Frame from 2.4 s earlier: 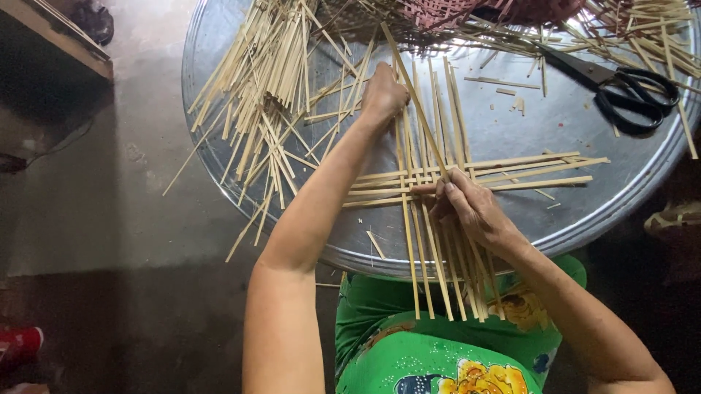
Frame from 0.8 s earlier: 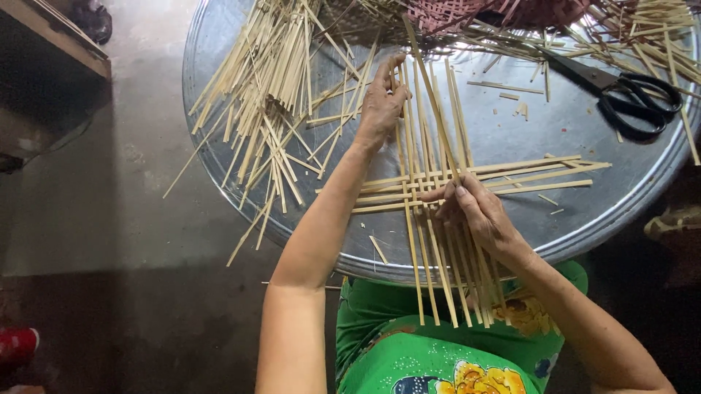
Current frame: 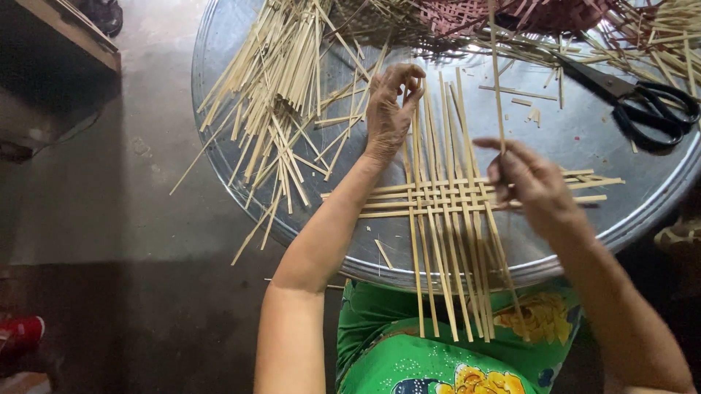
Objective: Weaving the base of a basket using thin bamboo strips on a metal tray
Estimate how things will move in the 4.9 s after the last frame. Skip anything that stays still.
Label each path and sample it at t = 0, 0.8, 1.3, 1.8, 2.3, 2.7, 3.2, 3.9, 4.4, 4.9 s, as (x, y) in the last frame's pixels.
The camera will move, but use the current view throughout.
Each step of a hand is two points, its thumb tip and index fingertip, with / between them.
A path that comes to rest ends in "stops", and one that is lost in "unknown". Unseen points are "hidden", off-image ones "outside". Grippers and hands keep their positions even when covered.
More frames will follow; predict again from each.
woven bamboo lattice: (447, 197) (443, 206) (443, 207) stops
long thin bamboo strip: (505, 175) (464, 118) (466, 135) (464, 137) (459, 157) (455, 167) (453, 172) (454, 175) stops
left hand: (422, 91)/(423, 75) (435, 92)/(435, 85) (424, 89)/(391, 57) (427, 176)/(418, 138) (428, 178)/(412, 155) (426, 178)/(410, 167) (428, 179)/(411, 171) (415, 218)/(395, 170) (415, 219)/(397, 171) (416, 219)/(402, 174)
right hand: (504, 159)/(480, 145) (480, 121)/(462, 119) (468, 148)/(457, 126) (422, 196)/(443, 140) (426, 197)/(439, 159) (431, 196)/(435, 179) (428, 189)/(437, 184) (429, 197)/(437, 185) (428, 199)/(439, 188) (426, 196)/(434, 181)

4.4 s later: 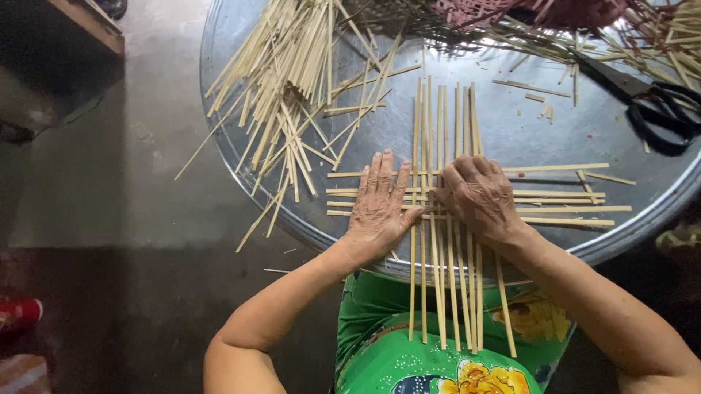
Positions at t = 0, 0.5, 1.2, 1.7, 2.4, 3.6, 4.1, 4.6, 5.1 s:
woven bamboo lattice: (449, 205) (449, 205) (449, 203) (450, 203) (451, 205) (453, 203) (458, 205) (459, 205) (464, 201)
long thin bamboo strip: (468, 171) (468, 172) (470, 174) (471, 174) (471, 174) (468, 174) (472, 175) (472, 170) (454, 163)
left hand: (424, 212)/(408, 163) (425, 212)/(413, 167) (426, 213)/(413, 171) (425, 211)/(414, 171) (426, 205)/(429, 184) (435, 189)/(446, 183) (459, 185)/(466, 174) (467, 179)/(463, 173) (457, 158)/(452, 167)
right hand: (438, 192)/(450, 182) (436, 190)/(445, 175) (438, 191)/(448, 180) (438, 189)/(443, 176) (437, 186)/(426, 166) (474, 177)/(467, 173) (483, 200)/(476, 199) (475, 198)/(473, 200) (462, 194)/(460, 181)

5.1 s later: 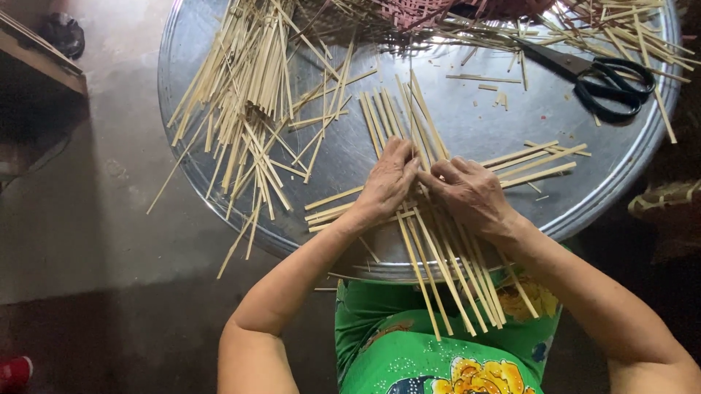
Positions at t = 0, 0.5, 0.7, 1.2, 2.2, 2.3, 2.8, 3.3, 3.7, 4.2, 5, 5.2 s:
long thin bamboo strip: (416, 160) (409, 153) (408, 154) (408, 153) (407, 154) (406, 154) (406, 154) (411, 155) (410, 154) (407, 157) (429, 161) (435, 158)
left hand: (418, 155)/(415, 163) (415, 161)/(413, 145) (417, 159)/(419, 158) (412, 164)/(411, 144) (410, 165)/(405, 138) (410, 164)/(407, 138) (412, 162)/(407, 140) (415, 161)/(418, 152) (414, 160)/(416, 156) (408, 154)/(411, 150) (409, 168)/(412, 154) (421, 163)/(425, 154)
right hand: (430, 189)/(425, 177) (411, 142)/(416, 137) (403, 141)/(412, 137) (397, 122)/(403, 122) (393, 99)/(386, 81) (394, 98)/(386, 80) (392, 79)/(396, 69) (409, 142)/(413, 136) (409, 143)/(414, 138) (419, 140)/(414, 129) (436, 156)/(429, 147) (455, 142)/(457, 152)

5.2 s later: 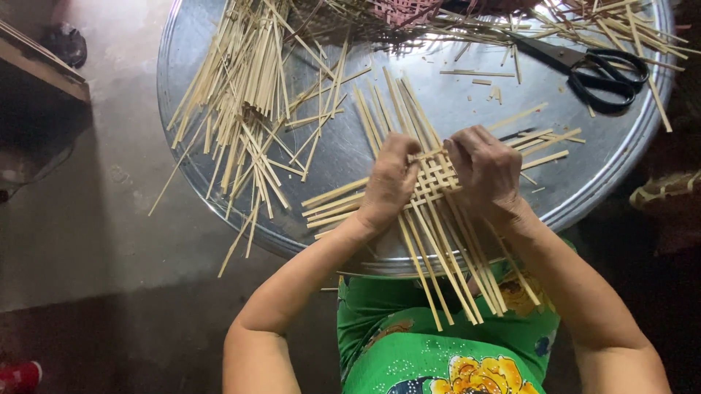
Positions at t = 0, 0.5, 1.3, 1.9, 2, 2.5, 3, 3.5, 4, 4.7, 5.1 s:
left hand: (416, 160)/(420, 151) (442, 160)/(438, 150) (436, 147)/(434, 146) (438, 151)/(437, 149) (438, 151)/(437, 149) (437, 149)/(434, 150) (432, 145)/(433, 146) (433, 145)/(432, 146) (432, 145)/(431, 145) (422, 140)/(416, 138) (424, 140)/(422, 138)
right hand: (448, 138)/(451, 149) (470, 134)/(466, 151) (439, 126)/(438, 121) (438, 129)/(444, 126) (438, 129)/(444, 127) (444, 126)/(447, 125) (425, 109)/(429, 94) (408, 89)/(412, 73) (405, 80)/(403, 68) (432, 99)/(431, 102) (451, 124)/(448, 124)

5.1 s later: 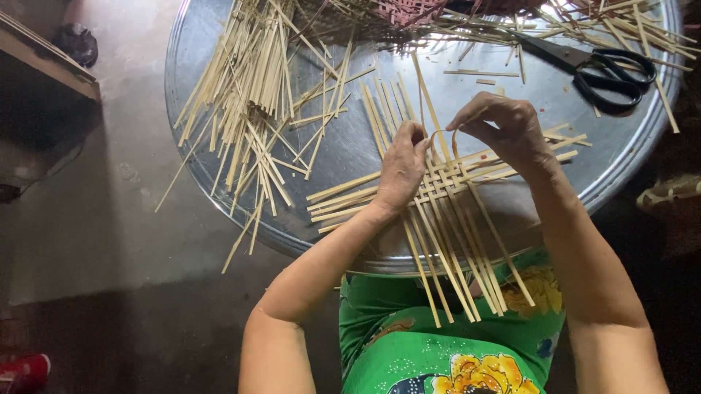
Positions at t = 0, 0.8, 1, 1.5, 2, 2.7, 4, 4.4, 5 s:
long thin bamboo strip: (427, 142) (433, 145) (432, 145) (435, 148) (434, 153) (433, 157) (439, 159) stops
left hand: (426, 138)/(424, 136) (431, 144)/(437, 145) (432, 148)/(436, 141) (431, 150)/(437, 153) (432, 154)/(439, 156) (430, 141)/(430, 119) (447, 169)/(456, 159) (449, 168)/(458, 157) (437, 173)/(437, 150)
right hand: (452, 122)/(450, 122) (462, 140)/(461, 142) (462, 143)/(461, 142) (462, 141)/(458, 143) (466, 146)/(462, 148) (450, 148)/(449, 141) (456, 223)/(465, 208) (454, 225)/(462, 213) (488, 191)/(491, 171)

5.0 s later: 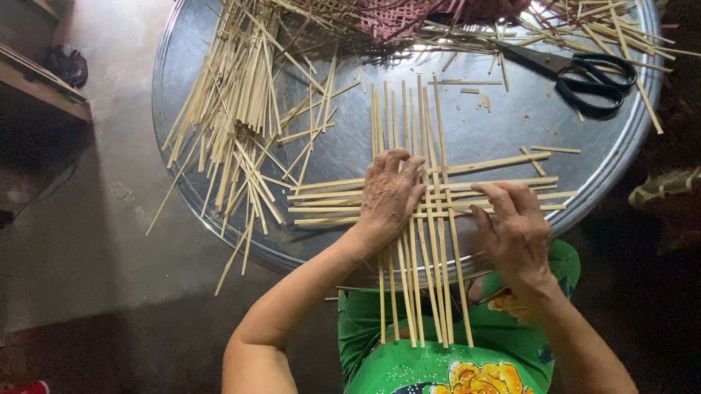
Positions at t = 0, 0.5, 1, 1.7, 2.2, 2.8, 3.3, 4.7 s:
left hand: (423, 185)/(422, 162) (414, 191)/(403, 161) (415, 191)/(404, 167) (413, 193)/(409, 169) (415, 193)/(408, 173) (416, 193)/(408, 176) (418, 193)/(408, 176) (396, 210)/(396, 174)
right hand: (474, 203)/(475, 183) (463, 201)/(461, 182) (422, 191)/(431, 155) (421, 192)/(431, 170) (422, 192)/(434, 177) (424, 191)/(437, 183) (425, 192)/(437, 185) (424, 189)/(426, 176)

